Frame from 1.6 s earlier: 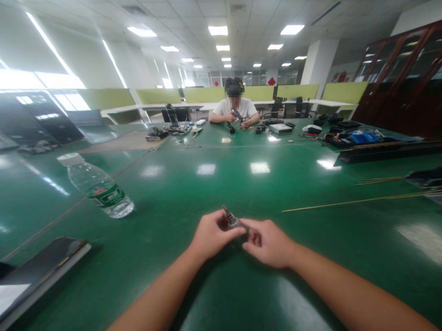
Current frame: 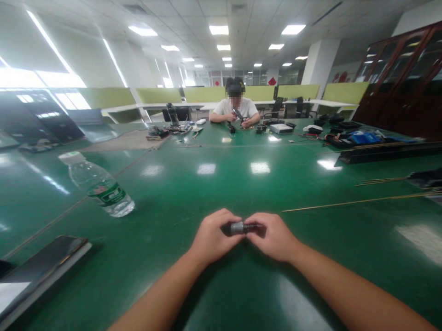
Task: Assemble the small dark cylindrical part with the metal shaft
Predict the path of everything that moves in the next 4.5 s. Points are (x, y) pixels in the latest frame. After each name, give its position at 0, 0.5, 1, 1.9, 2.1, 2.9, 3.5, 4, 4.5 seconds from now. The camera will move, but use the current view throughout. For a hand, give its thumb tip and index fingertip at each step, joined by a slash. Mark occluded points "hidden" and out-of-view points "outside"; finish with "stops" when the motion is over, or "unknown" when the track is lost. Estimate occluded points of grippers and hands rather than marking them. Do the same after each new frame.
metal shaft with silver cylindrical body: (237, 228) (237, 229) (235, 228) (232, 225) (232, 224) (227, 219) (186, 211) (137, 249) (33, 329)
small dark cylindrical part: (256, 227) (257, 228) (257, 228) (253, 224) (254, 222) (254, 219) (251, 229) (249, 231) (248, 252)
left hand: (243, 233)/(242, 224) (242, 234)/(243, 225) (241, 233)/(242, 224) (238, 230)/(239, 221) (237, 229)/(238, 219) (232, 224)/(232, 216) (195, 218)/(190, 211) unknown
right hand: (250, 235)/(243, 230) (248, 234)/(244, 231) (249, 234)/(246, 231) (249, 231)/(248, 227) (250, 228)/(249, 226) (251, 226)/(251, 223) (247, 235)/(247, 231) (245, 239)/(245, 235) (243, 263)/(244, 259)

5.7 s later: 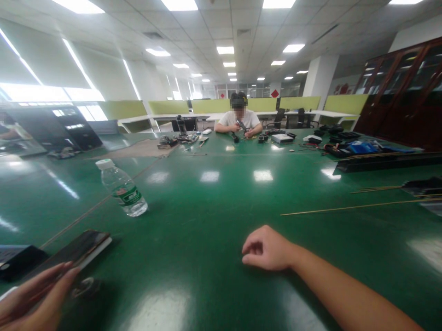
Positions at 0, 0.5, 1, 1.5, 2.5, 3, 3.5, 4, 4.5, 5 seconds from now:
metal shaft with silver cylindrical body: (86, 289) (108, 266) (126, 249) (250, 223) (240, 219) (239, 212) (238, 212) (238, 220) (240, 223) (240, 225)
right hand: (244, 263)/(243, 258) (244, 264)/(244, 258) (244, 265)/(244, 259) (255, 233)/(259, 227) (250, 234)/(250, 221) (249, 236)/(246, 220) (247, 240)/(244, 222) (251, 234)/(248, 218) (253, 234)/(248, 222) (253, 234)/(248, 224)

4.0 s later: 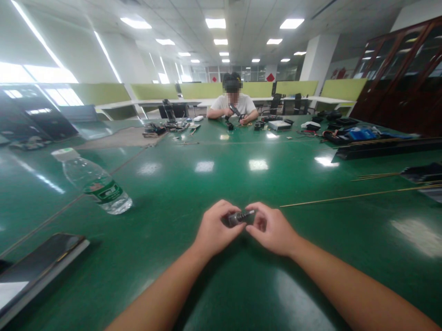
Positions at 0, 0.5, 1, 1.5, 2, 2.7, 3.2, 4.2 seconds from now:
right hand: (249, 230)/(245, 213) (251, 229)/(246, 217) (251, 229)/(245, 220) (248, 226)/(245, 226) (249, 228)/(245, 227) (249, 228)/(246, 227) (249, 227)/(247, 227) (251, 224)/(251, 224)

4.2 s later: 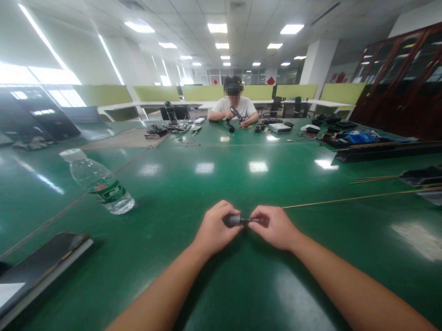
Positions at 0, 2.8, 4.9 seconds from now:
metal shaft with silver cylindrical body: (233, 220) (37, 324) (119, 227)
small dark cylindrical part: (255, 220) (245, 243) hidden
left hand: (239, 224)/(239, 218) (165, 277)/(169, 266) (128, 234)/(122, 223)
right hand: (251, 225)/(252, 225) (243, 251)/(244, 247) (243, 266)/(242, 258)

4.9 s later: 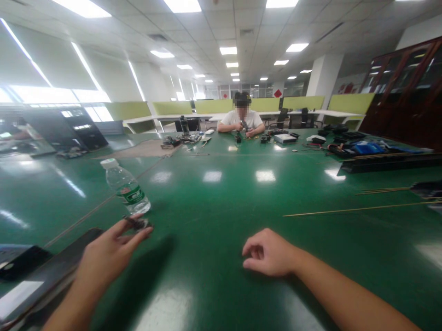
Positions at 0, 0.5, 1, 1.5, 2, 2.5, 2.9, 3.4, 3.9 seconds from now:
metal shaft with silver cylindrical body: (140, 224) (234, 221) (242, 226) (243, 225) (242, 223) (243, 224) (241, 224) (239, 219) (240, 216)
left hand: (148, 230)/(142, 221) (239, 227)/(242, 217) (242, 235)/(249, 224) (247, 235)/(249, 224) (248, 232)/(246, 230) (249, 232)/(247, 232) (247, 232)/(245, 220) (244, 227)/(242, 217) (244, 226)/(244, 214)
right hand: (245, 268)/(245, 260) (251, 245)/(253, 237) (252, 248)/(252, 239) (253, 246)/(253, 239) (252, 245)/(252, 238) (252, 245)/(254, 239) (252, 240)/(249, 224) (251, 240)/(243, 218) (250, 242)/(242, 220)

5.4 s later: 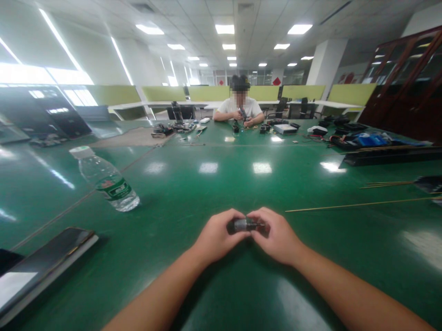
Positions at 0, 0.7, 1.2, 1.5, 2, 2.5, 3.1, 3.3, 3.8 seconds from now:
metal shaft with silver cylindrical body: (240, 224) (240, 227) (240, 226) (240, 226) (240, 226) (238, 225) (236, 222) (235, 221) (225, 211)
left hand: (248, 234)/(246, 223) (248, 234)/(245, 224) (248, 234)/(245, 224) (247, 234)/(245, 224) (247, 235)/(245, 224) (245, 233)/(243, 223) (243, 230)/(240, 220) (242, 229)/(239, 219) (232, 216)/(228, 208)
right hand: (256, 232)/(247, 221) (254, 231)/(248, 227) (254, 232)/(248, 229) (254, 233)/(249, 230) (254, 233)/(251, 230) (254, 232)/(252, 229) (256, 228)/(254, 227) stops

